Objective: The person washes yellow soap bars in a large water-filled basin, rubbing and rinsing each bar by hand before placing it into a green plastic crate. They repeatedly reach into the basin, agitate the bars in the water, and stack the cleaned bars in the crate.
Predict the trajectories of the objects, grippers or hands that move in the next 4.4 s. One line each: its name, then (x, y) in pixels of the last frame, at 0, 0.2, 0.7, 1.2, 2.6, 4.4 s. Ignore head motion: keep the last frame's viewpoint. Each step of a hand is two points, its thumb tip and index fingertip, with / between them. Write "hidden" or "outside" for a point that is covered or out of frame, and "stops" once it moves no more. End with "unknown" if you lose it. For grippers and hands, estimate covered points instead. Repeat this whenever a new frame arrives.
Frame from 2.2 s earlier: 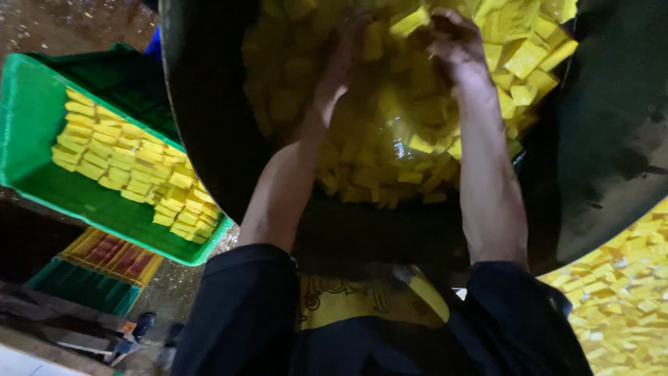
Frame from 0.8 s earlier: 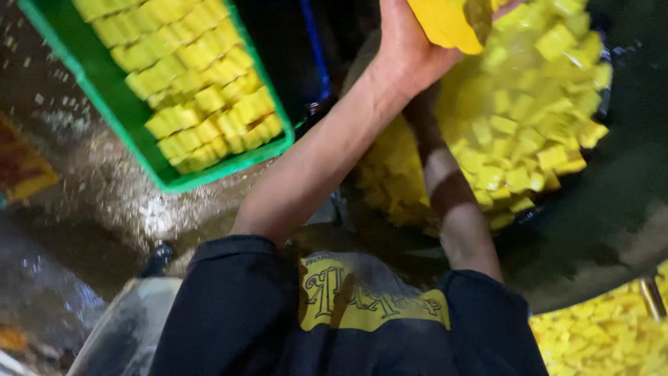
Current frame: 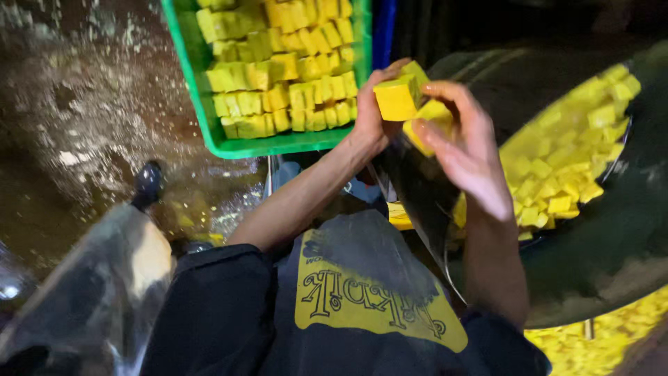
stack of yellow soap bars: (400, 94) (375, 113) (343, 47) (311, 69) hidden hidden
left hand: (388, 72)/(410, 62) (372, 89)/(392, 80) (311, 45)/(304, 41) (291, 80)/(287, 60) (516, 154)/(520, 148) (591, 59)/(610, 72)
right hand: (408, 122)/(422, 90) (375, 129)/(406, 67) (349, 31)/(334, 26) (314, 59)/(330, 52) (538, 137)/(549, 136) (512, 120)/(522, 118)

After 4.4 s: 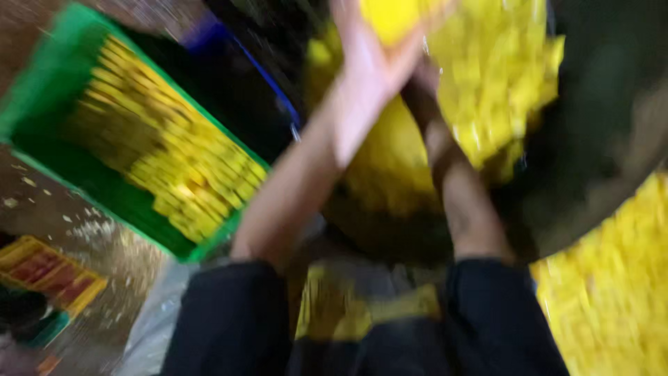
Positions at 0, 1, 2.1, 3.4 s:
stack of yellow soap bars: (392, 17) outside (155, 163) hidden
left hand: outside outside (197, 181)/(172, 175) (383, 120)/(391, 108)
right hand: (399, 53)/(408, 43) (316, 45)/(318, 20) (113, 171)/(122, 175) (417, 150)/(423, 137)

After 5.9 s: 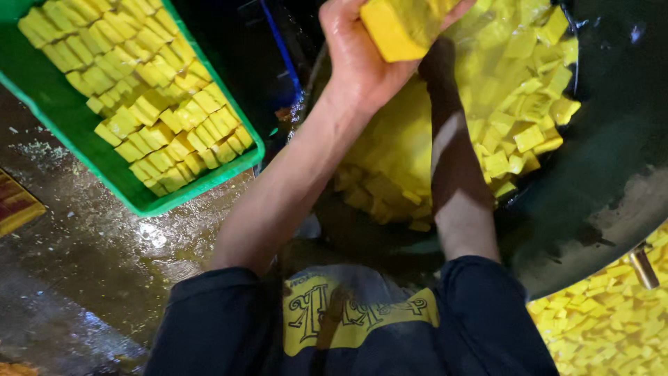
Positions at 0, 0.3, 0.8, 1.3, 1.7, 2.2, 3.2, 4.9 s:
stack of yellow soap bars: (407, 25) (269, 33) (269, 75) (192, 80) (191, 77) hidden hidden hidden
handful of yellow soap bars: hidden (415, 71) (243, 106) hidden hidden hidden hidden hidden
left hand: outside (225, 11)/outside (239, 63)/(251, 36) (155, 67)/(196, 50) (186, 70)/(179, 53) (394, 131)/(407, 105) (459, 108)/(473, 88) outside
right hand: (410, 25)/(416, 22) (406, 77)/(414, 64) (215, 110)/(219, 72) (157, 82)/(174, 71) (162, 74)/(172, 49) (426, 159)/(444, 153) unknown

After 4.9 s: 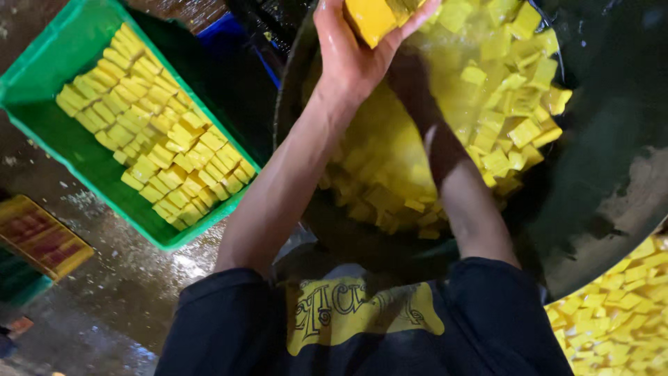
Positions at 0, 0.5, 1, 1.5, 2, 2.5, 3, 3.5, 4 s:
stack of yellow soap bars: (380, 17) (293, 37) (243, 88) (193, 148) (146, 151) hidden hidden hidden hidden
handful of yellow soap bars: hidden (383, 48) (259, 127) hidden hidden hidden hidden hidden hidden
left hand: outside (243, 25)/outside (214, 83)/(229, 52) (161, 119)/(195, 100) (191, 167)/(167, 151) (194, 111)/(153, 90) (372, 164)/(383, 148) (381, 139)/(387, 120) (434, 45)/(441, 13)
right hand: (375, 52)/(381, 23) (362, 39)/(377, 18) (262, 129)/(261, 104) (166, 154)/(156, 113) (114, 163)/(137, 120) (233, 212)/(228, 177) (389, 142)/(401, 113) (403, 92)/(418, 78) (434, 15)/(448, 10)

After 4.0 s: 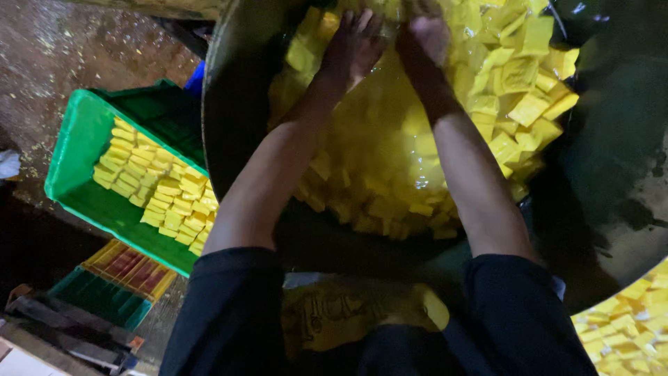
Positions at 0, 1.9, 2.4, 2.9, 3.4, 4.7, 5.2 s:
stack of yellow soap bars: hidden (299, 70) (213, 135) (215, 192) (179, 161) hidden hidden
left hand: (396, 37)/(392, 0) (250, 50)/(267, 41) (186, 139)/(192, 105) (196, 168)/(215, 143) (233, 179)/(208, 161) (378, 193)/(397, 173) (417, 135)/(432, 102)
right hand: (385, 4)/outside (322, 53)/(326, 41) (242, 197)/(232, 174) (200, 215)/(180, 180) (175, 168)/(140, 128) (386, 204)/(384, 184) unknown

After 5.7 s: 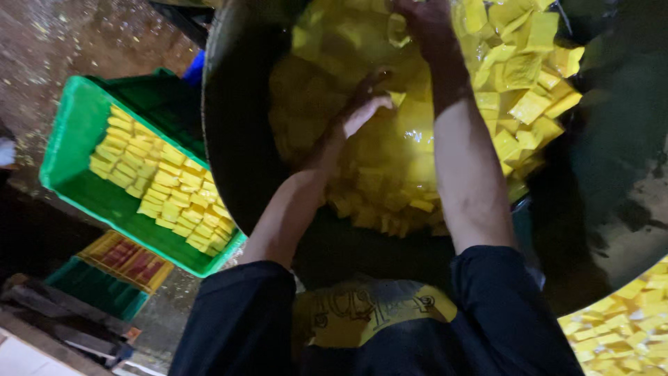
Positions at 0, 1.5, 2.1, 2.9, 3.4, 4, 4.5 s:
stack of yellow soap bars: hidden (329, 61) (218, 123) (152, 166) (160, 167) hidden hidden
left hand: (402, 93)/(405, 59) (271, 45)/(296, 34) (179, 131)/(185, 103) (128, 176)/(153, 162) (172, 180)/(145, 181) (409, 174)/(419, 139) (380, 137)/(381, 112)

